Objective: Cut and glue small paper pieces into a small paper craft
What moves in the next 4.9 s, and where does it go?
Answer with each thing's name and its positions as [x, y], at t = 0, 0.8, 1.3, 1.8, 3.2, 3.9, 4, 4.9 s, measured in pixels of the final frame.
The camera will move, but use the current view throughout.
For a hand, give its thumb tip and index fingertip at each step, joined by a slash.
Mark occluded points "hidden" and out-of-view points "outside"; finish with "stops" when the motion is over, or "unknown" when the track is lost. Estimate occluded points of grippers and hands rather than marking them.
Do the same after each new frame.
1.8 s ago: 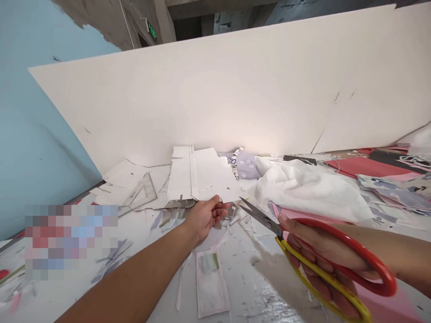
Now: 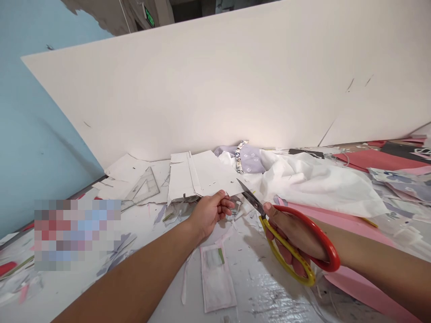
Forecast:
red and yellow scissors: [269, 217] [266, 216] hidden hidden [275, 199] stops
pink-edged paper card: [218, 278] [218, 278] [218, 278] [218, 278] [218, 278] [218, 278] [218, 278] [219, 238]
small white paper piece: [213, 257] [213, 257] [213, 257] [213, 257] [219, 241] [218, 232] [219, 227] [233, 210]
left hand: [224, 190]/[229, 200] [220, 190]/[224, 198] [211, 187]/[213, 193] [212, 191]/[211, 197] [215, 191]/[213, 201] [219, 212]/[219, 221] [213, 232]/[210, 234] [214, 247]/[217, 239]

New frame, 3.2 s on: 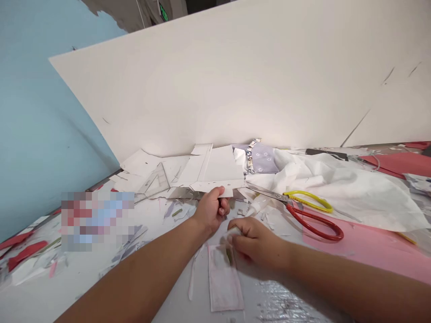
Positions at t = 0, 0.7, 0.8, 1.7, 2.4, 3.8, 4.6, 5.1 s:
pink-edged paper card: [225, 278] [225, 278] [225, 278] [228, 238] [220, 226] [219, 218] stops
small white paper piece: [228, 240] [227, 232] [229, 226] [244, 210] [236, 214] [234, 213] [233, 215] [233, 218]
left hand: [225, 190]/[222, 199] [229, 211]/[229, 221] [222, 231]/[219, 232] [222, 246]/[226, 238] [221, 229]/[223, 221] [228, 233]/[230, 221] [226, 228]/[227, 218] [227, 229]/[228, 218]
right hand: [233, 231]/[239, 231] [226, 227]/[232, 244] [230, 223]/[231, 233] [243, 212]/[246, 205] [238, 209]/[244, 211] [235, 210]/[236, 207] [237, 212]/[235, 210] [236, 213]/[232, 212]

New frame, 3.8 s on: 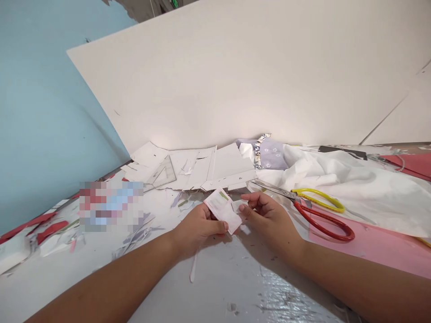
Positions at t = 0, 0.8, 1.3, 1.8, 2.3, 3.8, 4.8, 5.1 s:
red and yellow scissors: [296, 199] [296, 199] [296, 199] [296, 199] [296, 199] [297, 199] [261, 215] [259, 216]
pink-edged paper card: [224, 211] [223, 210] [224, 210] [224, 212] [223, 212] [214, 226] stops
small white paper piece: [239, 206] [238, 209] [238, 211] [236, 214] [237, 211] [221, 206] [210, 195] [209, 194]
left hand: [232, 225]/[235, 215] [230, 220]/[232, 211] [231, 221]/[232, 211] [232, 223]/[235, 213] [232, 224]/[234, 213] [223, 207]/[219, 208] [210, 196]/[210, 203] [210, 197]/[209, 202]
right hand: [240, 204]/[241, 201] [242, 206]/[240, 204] [241, 207]/[237, 206] [238, 209]/[235, 208] [239, 207]/[246, 213] [310, 194]/[315, 194] [248, 225]/[258, 222] [252, 228]/[260, 226]

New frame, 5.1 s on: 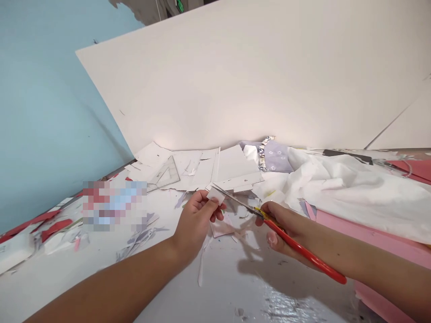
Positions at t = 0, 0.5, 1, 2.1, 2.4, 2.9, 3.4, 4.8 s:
red and yellow scissors: [266, 219] [265, 222] [265, 222] [262, 222] [261, 222] [264, 210] hidden [307, 195]
small white paper piece: [215, 196] [220, 200] [220, 199] [222, 200] [222, 200] [223, 203] [228, 206] [242, 238]
left hand: [216, 198]/[215, 204] [222, 199]/[222, 207] [223, 199]/[222, 208] [226, 201]/[223, 207] [223, 200]/[219, 204] [225, 202]/[222, 208] [227, 207]/[227, 213] [198, 200]/[200, 203]
right hand: [260, 231]/[267, 229] [254, 240]/[267, 233] [252, 242]/[265, 233] [250, 232]/[272, 234] [247, 230]/[272, 231] [252, 216]/[276, 218] unknown

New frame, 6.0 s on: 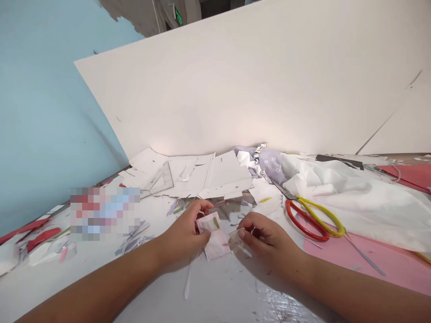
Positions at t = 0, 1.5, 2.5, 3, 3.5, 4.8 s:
pink-edged paper card: [213, 236] [225, 222] [227, 223] [228, 227] [231, 229] [227, 228]
small white paper piece: [236, 236] [241, 223] [239, 226] [239, 234] [237, 238] [233, 235]
left hand: [209, 232]/[213, 212] [227, 227]/[228, 221] [227, 231]/[230, 222] [230, 234]/[235, 226] [231, 235]/[233, 223] [230, 240]/[237, 228]
right hand: [240, 230]/[241, 238] [244, 221]/[244, 219] [244, 229]/[243, 224] [248, 237]/[245, 235] [247, 241]/[247, 239] [243, 230]/[239, 224]

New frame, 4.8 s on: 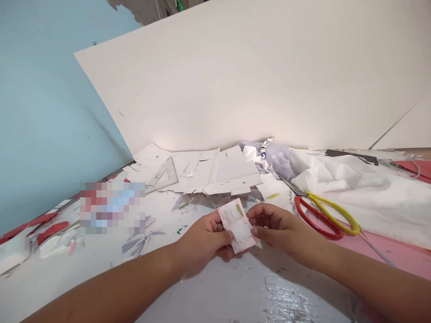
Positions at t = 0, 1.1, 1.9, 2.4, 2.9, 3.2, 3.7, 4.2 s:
red and yellow scissors: [306, 197] [306, 197] [306, 197] [307, 198] [353, 165] [275, 203] [265, 218] [266, 216]
pink-edged paper card: [237, 225] [239, 232] [233, 227] [221, 209] [214, 202] [210, 199] stops
small white paper piece: [242, 231] [243, 238] [238, 232] [227, 213] [221, 204] [217, 201] stops
left hand: [239, 237]/[246, 225] [234, 243]/[246, 238] [237, 239]/[246, 235] [229, 217]/[232, 209] [225, 207]/[230, 208] [220, 203]/[224, 207] [217, 202]/[219, 204] [218, 202]/[222, 207]
right hand: [252, 227]/[248, 221] [249, 242]/[257, 239] [254, 222]/[256, 223] [318, 207]/[325, 208] [329, 174]/[345, 181] [271, 216]/[279, 211] [258, 234]/[269, 220] [260, 230]/[273, 222]

